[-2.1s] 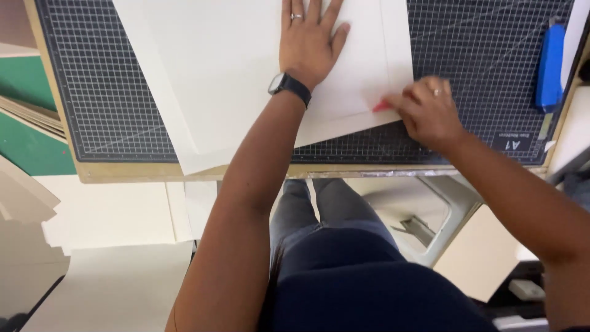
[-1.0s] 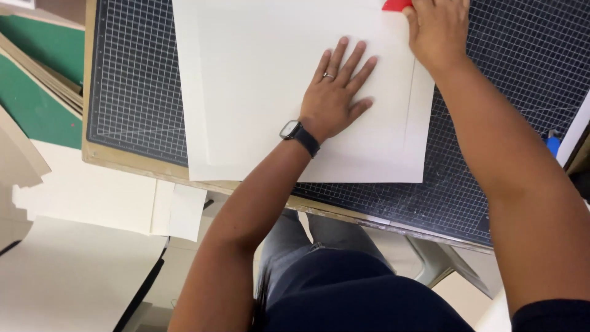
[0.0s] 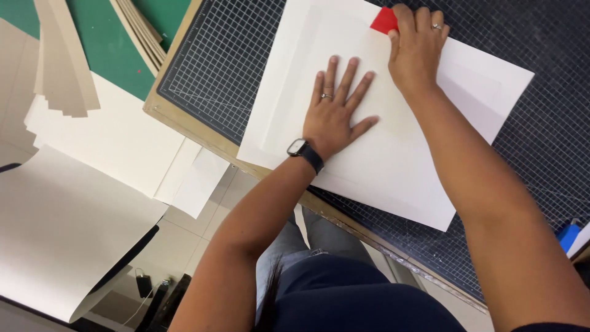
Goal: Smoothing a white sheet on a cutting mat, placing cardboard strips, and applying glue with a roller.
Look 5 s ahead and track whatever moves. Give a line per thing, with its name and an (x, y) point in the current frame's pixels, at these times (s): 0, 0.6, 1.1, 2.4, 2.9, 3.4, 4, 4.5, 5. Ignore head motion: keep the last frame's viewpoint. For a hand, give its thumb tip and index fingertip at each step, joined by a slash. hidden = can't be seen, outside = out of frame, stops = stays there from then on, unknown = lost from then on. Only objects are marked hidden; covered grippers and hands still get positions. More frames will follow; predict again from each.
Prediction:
red plastic squeegee: (386, 21) (344, 11) outside (315, 11) (308, 56) (297, 90) (283, 129) (283, 121) (273, 147)
left hand: (378, 119)/(371, 73) (355, 100)/(340, 54) (349, 96)/(334, 50) (288, 137)/(285, 102) (287, 140)/(285, 106) (285, 145)/(281, 114) (292, 167)/(259, 107) (291, 178)/(257, 111) (293, 177)/(256, 111)
right hand: (394, 33)/(396, 11) (353, 17)/outside (334, 4)/outside (328, 31)/(338, 11) (320, 70)/(317, 50) unknown

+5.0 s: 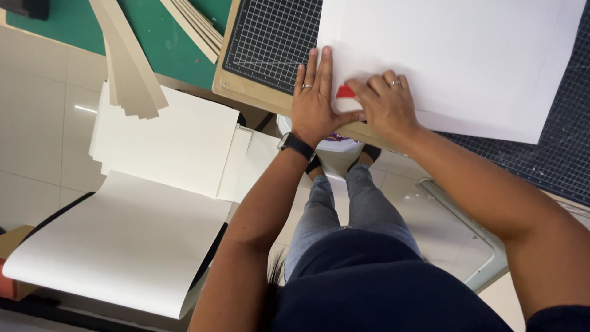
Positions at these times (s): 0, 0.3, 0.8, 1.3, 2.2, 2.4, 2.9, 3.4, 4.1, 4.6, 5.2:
red plastic squeegee: (348, 91) (350, 92) (392, 82) (376, 81) (559, 23) (558, 15) (535, 109) (542, 95) (539, 101) (529, 108) (524, 115)
left hand: (369, 121)/(328, 56) (370, 122)/(329, 56) (370, 121)/(334, 58) (370, 121)/(352, 62) (518, 84)/(527, 44) (521, 83)/(529, 44) (520, 85)/(528, 45) (523, 87)/(529, 47) (523, 83)/(524, 48) (526, 77)/(548, 49) (527, 76)/(545, 49)
right hand: (357, 100)/(351, 84) (360, 100)/(353, 84) (387, 106)/(405, 76) (389, 97)/(398, 77) (562, 32)/(570, 15) (566, 27)/(568, 12) (554, 104)/(540, 99) (552, 97)/(545, 95) (549, 106)/(541, 99) (543, 108)/(536, 111) (546, 114)/(534, 116)

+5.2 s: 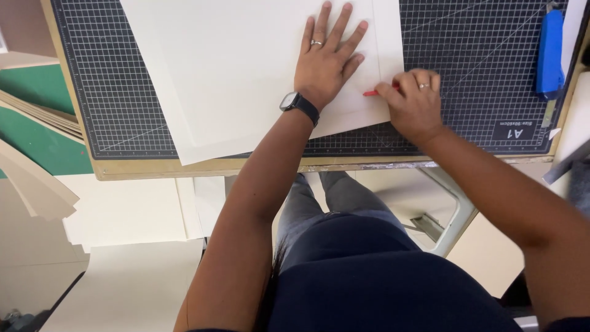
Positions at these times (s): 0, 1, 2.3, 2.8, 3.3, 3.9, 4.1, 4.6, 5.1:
red plastic squeegee: (372, 93) (371, 94) (364, 60) (356, 17) outside (428, 57) (416, 45) outside (174, 91)
left hand: (362, 52)/(365, 20) (362, 52)/(365, 20) (348, 42)/(340, 9) (346, 43)/(340, 9) (333, 38)/(332, 2) (342, 57)/(338, 24) (318, 112)/(307, 82) (286, 144)/(263, 118) (281, 144)/(261, 122)
right hand: (391, 85)/(381, 92) (383, 88)/(379, 92) (373, 58)/(376, 61) unknown

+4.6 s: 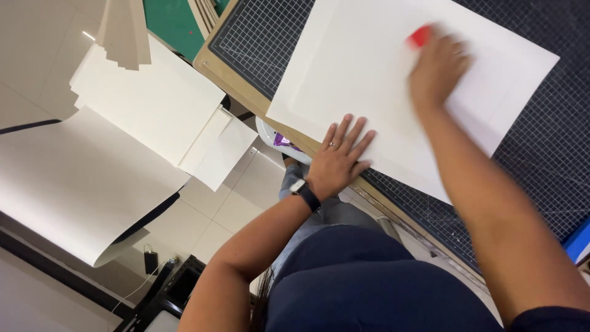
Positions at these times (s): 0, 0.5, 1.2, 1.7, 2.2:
red plastic squeegee: (421, 37) (328, 59) (316, 85) (296, 101) (396, 55)
left hand: (372, 164)/(374, 132) (366, 161)/(368, 133) (366, 162)/(365, 142) (366, 166)/(366, 143) (359, 169)/(363, 141)
right hand: (423, 62)/(430, 41) (340, 59)/(336, 44) (320, 103)/(319, 82) (305, 102)/(299, 98) (400, 71)/(407, 41)

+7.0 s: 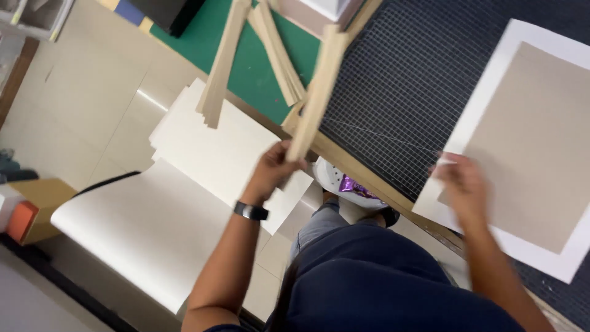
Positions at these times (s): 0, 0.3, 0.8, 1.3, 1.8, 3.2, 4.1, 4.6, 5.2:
long cardboard strip: (314, 92) (463, 118) (528, 145) (538, 145) stops
long cardboard strip: (323, 94) (483, 119) (544, 156) (550, 151) (550, 146) stops
left hand: (305, 164)/(299, 145) (436, 183)/(425, 157) (509, 182)/(510, 156) (517, 183)/(524, 159) (516, 176)/(547, 166) outside outside outside outside
right hand: (450, 171)/(456, 156) (439, 161)/(440, 154) (539, 178)/(551, 173) (544, 173)/(555, 168) (550, 169)/(561, 159) outside outside outside outside

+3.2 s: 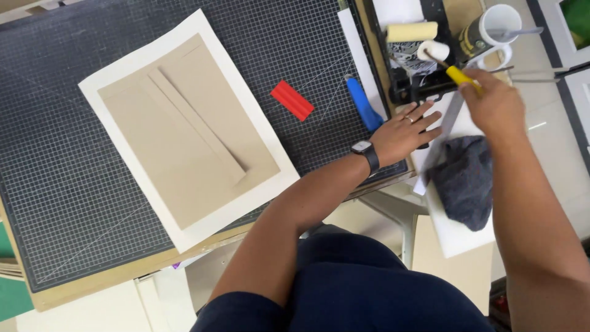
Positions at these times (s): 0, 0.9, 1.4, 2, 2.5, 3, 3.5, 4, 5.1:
small glue roller with yellow handle: (450, 68) (448, 61) (438, 53) (444, 34) (435, 59) (441, 48) (436, 39) (388, 44) (186, 156)
left hand: (414, 134)/(442, 130) (416, 139)/(448, 132) (421, 134)/(448, 129) (422, 135)/(448, 132) (424, 134)/(447, 132) (427, 135)/(445, 132) (434, 134)/(446, 130) (361, 152)/(370, 124) (235, 182)/(223, 160)
right hand: (463, 84)/(465, 71) (462, 61)/(460, 48) (448, 69)/(447, 57) (453, 47)/(454, 29) (442, 69)/(442, 55) (451, 57)/(449, 44) (442, 49)/(443, 35) (406, 64)/(403, 45) (197, 171)/(197, 155)

